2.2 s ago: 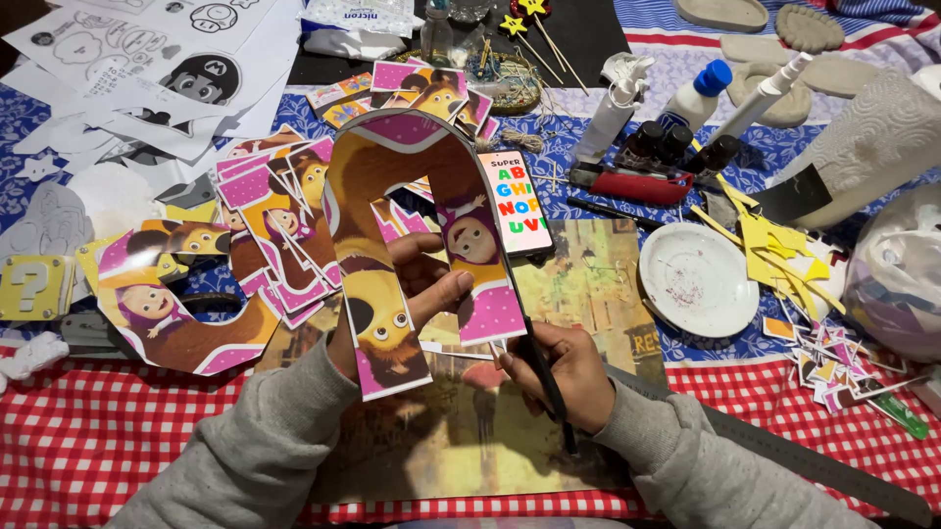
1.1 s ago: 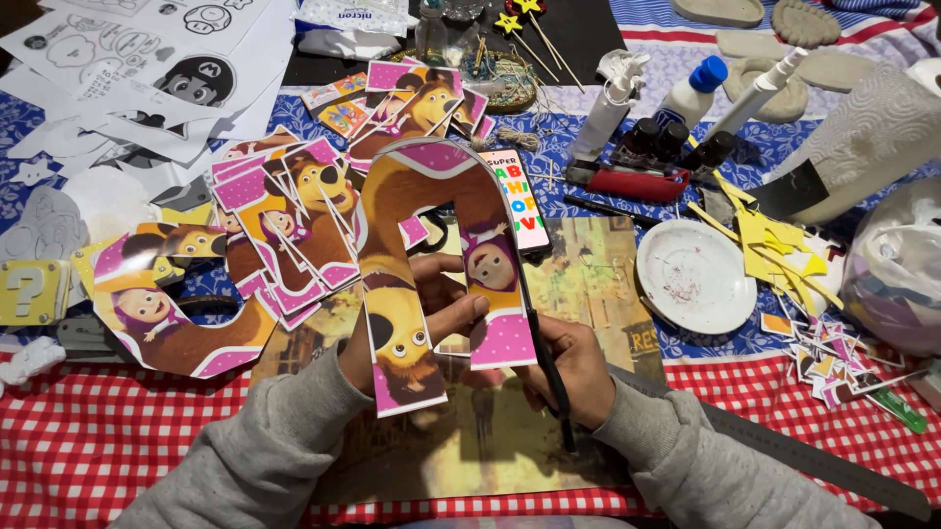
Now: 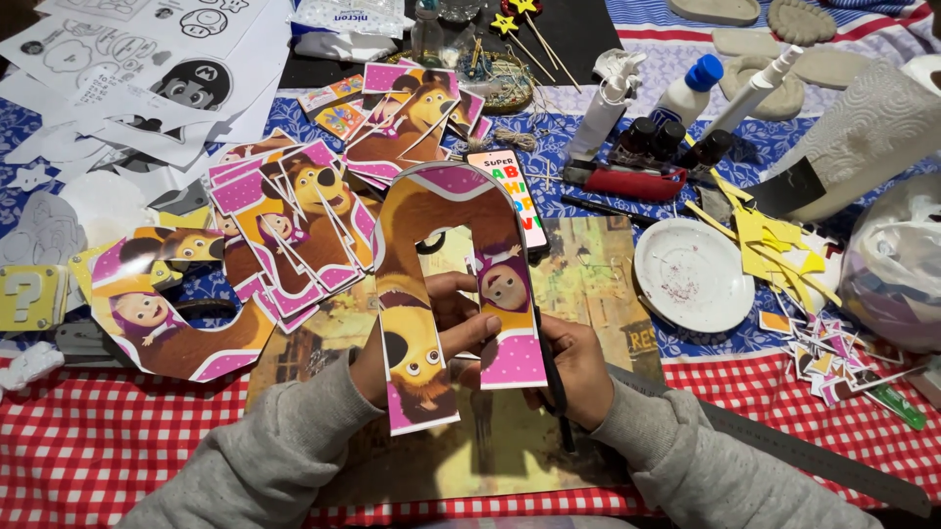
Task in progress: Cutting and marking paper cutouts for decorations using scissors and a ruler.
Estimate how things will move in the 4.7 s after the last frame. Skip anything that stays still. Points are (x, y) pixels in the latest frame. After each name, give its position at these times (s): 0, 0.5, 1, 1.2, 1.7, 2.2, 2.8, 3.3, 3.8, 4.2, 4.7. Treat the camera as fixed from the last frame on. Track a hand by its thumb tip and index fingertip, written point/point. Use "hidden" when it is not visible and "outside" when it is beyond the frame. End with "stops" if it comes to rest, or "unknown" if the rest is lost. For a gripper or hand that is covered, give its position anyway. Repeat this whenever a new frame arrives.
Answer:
cartoon letter U cutout: (453, 267) (462, 279) (456, 268) (477, 297) (459, 342) (418, 323) (417, 327) (417, 328) (418, 329) (418, 329) (453, 360)
black-handled scissors: (545, 353) (552, 360) (614, 270) (617, 269) (566, 296) (510, 338) (505, 335) (506, 336) (506, 334) (512, 331) (546, 312)
left hand: (496, 321)/(498, 300) (501, 331)/(505, 306) (464, 340)/(484, 288) (414, 281)/(473, 282) (460, 306)/(469, 301) (421, 269)/(423, 280) (426, 275)/(430, 286) (425, 274)/(429, 284) (422, 272)/(424, 286) (423, 274)/(425, 288) (462, 338)/(463, 315)
right hand: (506, 359)/(494, 334) (506, 365)/(495, 320) (558, 301)/(566, 269) (547, 306)/(572, 276) (519, 338)/(530, 305) (509, 383)/(494, 358) (514, 382)/(489, 358) (507, 384)/(490, 358) (499, 380)/(496, 368) (495, 375)/(502, 366) (507, 355)/(517, 331)

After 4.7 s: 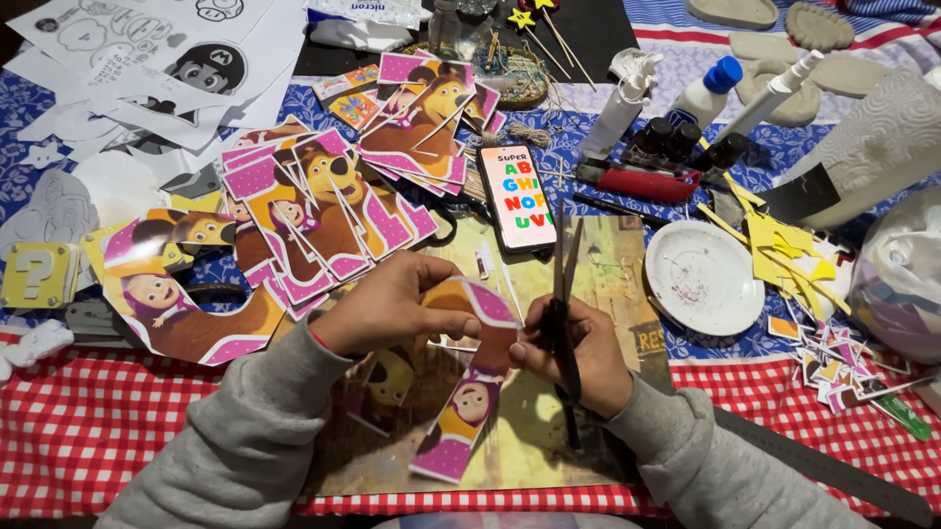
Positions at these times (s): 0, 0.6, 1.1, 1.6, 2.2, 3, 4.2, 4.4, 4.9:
cartoon letter U cutout: (463, 353) (480, 279) (430, 256) (430, 265) (430, 262) (430, 259) (395, 287) (395, 351) (336, 195)
black-handled scissors: (559, 309) (598, 306) (534, 326) (527, 325) (525, 325) (527, 322) (574, 285) stops
left hand: (475, 331)/(475, 308) (510, 317)/(491, 276) (453, 274)/(452, 282) (468, 286)/(463, 287) (466, 283)/(462, 282) (467, 280)/(458, 282) (414, 305)/(412, 309) (448, 386)/(427, 372) (346, 240)/(343, 238)
right hand: (517, 350)/(528, 326) (542, 329)/(561, 308) (534, 379)/(510, 342) (533, 371)/(502, 350) (520, 369)/(503, 349) (516, 364)/(510, 361) (542, 318)/(542, 304) stops

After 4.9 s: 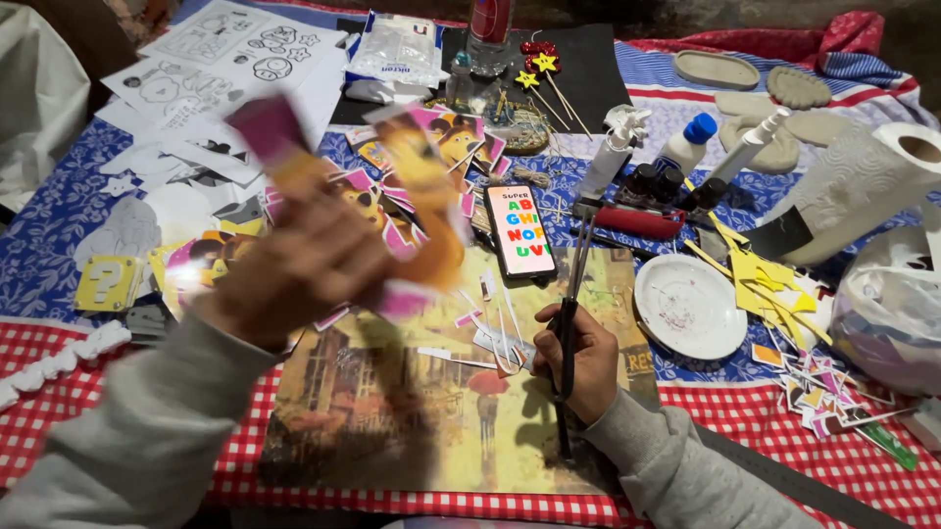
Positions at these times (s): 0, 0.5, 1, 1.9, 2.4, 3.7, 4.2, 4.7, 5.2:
cartoon letter U cutout: (360, 213) (208, 279) (213, 308) (195, 297) (201, 309) stops
black-handled scissors: (569, 306) (561, 310) (554, 309) (552, 308) (566, 302) (646, 379) (659, 395) stops
bunch of paper trimmings: (488, 332) (488, 332) (488, 332) (488, 332) (488, 332) (483, 368) (465, 390) (431, 430) (373, 452)
left hand: (366, 252)/(364, 249) (227, 297)/(236, 279) (194, 367)/(214, 313) (229, 374)/(225, 316) (374, 286)/(368, 236) (447, 356)/(460, 334) (453, 419)/(474, 375) (444, 407)/(430, 348) (314, 382)/(339, 350)
right hand: (540, 333)/(541, 320) (533, 337)/(534, 324) (528, 337)/(530, 323) (525, 337)/(526, 322) (536, 326)/(537, 313) (668, 423)/(679, 370) (576, 471)/(570, 433) (437, 475)/(471, 379) (407, 429)/(407, 380)

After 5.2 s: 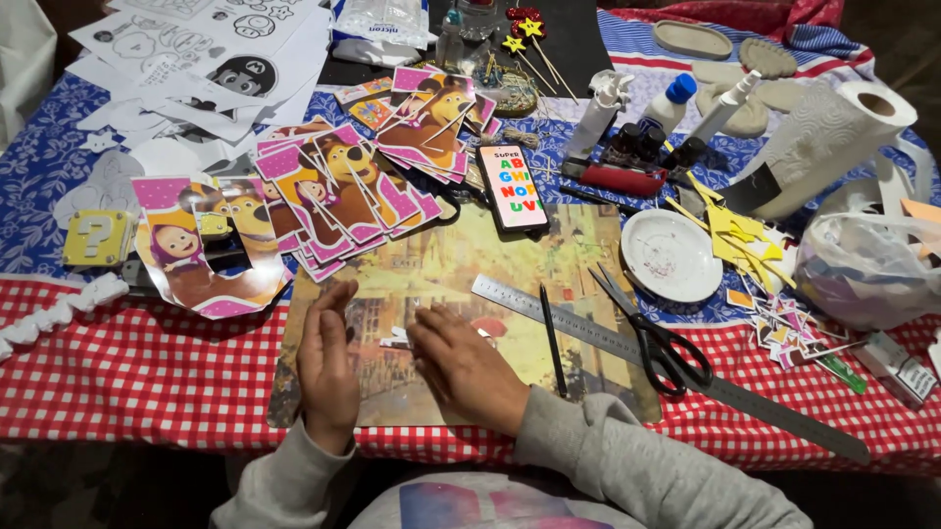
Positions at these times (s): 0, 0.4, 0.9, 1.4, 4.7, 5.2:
bunch of paper trimmings: (404, 339) (397, 387) (438, 446) (586, 369) hidden hidden
left hand: (327, 314)/(348, 286) (357, 422)/(370, 452) (494, 480)/(501, 502) (524, 406)/(563, 424) unknown
right hand: (414, 363)/(413, 318) (416, 429)/(406, 355) (473, 458)/(444, 418) (595, 319)/(583, 311) (569, 195)/(555, 179) (574, 210)/(581, 210)

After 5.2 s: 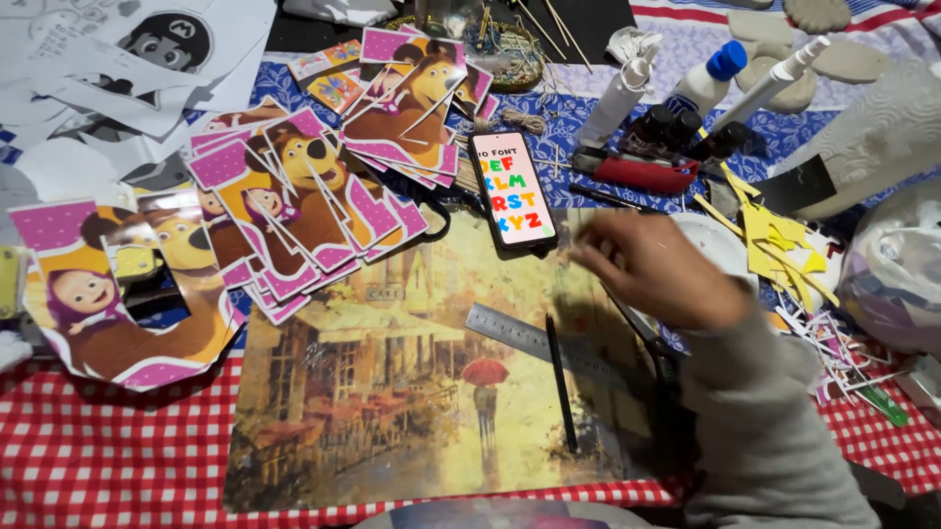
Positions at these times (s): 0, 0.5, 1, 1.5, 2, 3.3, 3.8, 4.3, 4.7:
cartoon letter M cutout: (291, 191) (291, 191) (291, 191) (280, 179) (301, 224) (458, 357) stops
black pencil: (560, 382) (570, 370) (593, 362) (626, 350) (620, 351) (582, 320) (581, 330) (589, 324) (587, 322)
right hand: (572, 248)/(581, 243) (578, 442)/(584, 402) (602, 415)/(612, 372) (634, 425)/(620, 408) (627, 427)/(614, 410) (589, 370)/(594, 345) (621, 370)/(629, 361) stops

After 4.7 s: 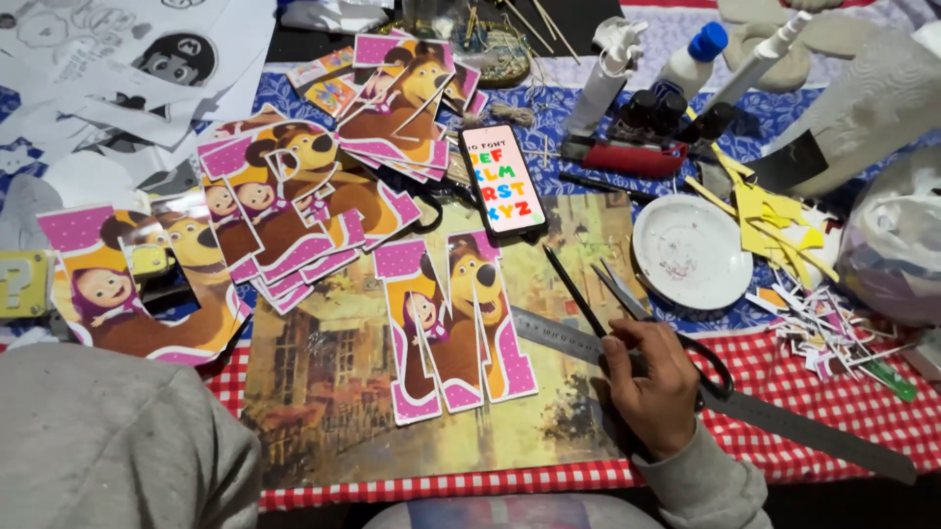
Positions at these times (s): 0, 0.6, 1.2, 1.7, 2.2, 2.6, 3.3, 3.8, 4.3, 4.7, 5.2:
cartoon letter M cutout: (453, 323) (453, 323) (447, 320) (468, 359) (464, 354) (445, 356) (439, 372) (466, 376) stops
steel ruler: (709, 397) (709, 397) (709, 397) (709, 397) (709, 397) (681, 392) (678, 396) (599, 424) stops
black pencil: (579, 298) (581, 301) (577, 304) (593, 302) (684, 385) (661, 380) (718, 401) (624, 432) (643, 517) (655, 505) (653, 513)
left hand: (237, 191)/(242, 148) (382, 470)/(379, 375) (512, 441)/(495, 363) (508, 470)/(507, 413) (512, 436)/(512, 360) (480, 426)/(478, 352) (481, 443)/(477, 359) (520, 383)/(502, 314) stops
right hand: (609, 336)/(618, 324) (618, 343)/(628, 330) (612, 363)/(624, 342) (618, 337)/(617, 315) (662, 405)/(684, 375) (680, 408)/(693, 378) (726, 432)/(726, 404) (614, 451)/(629, 436) outside/(664, 519) (635, 526)/(664, 500) outside/(659, 513)

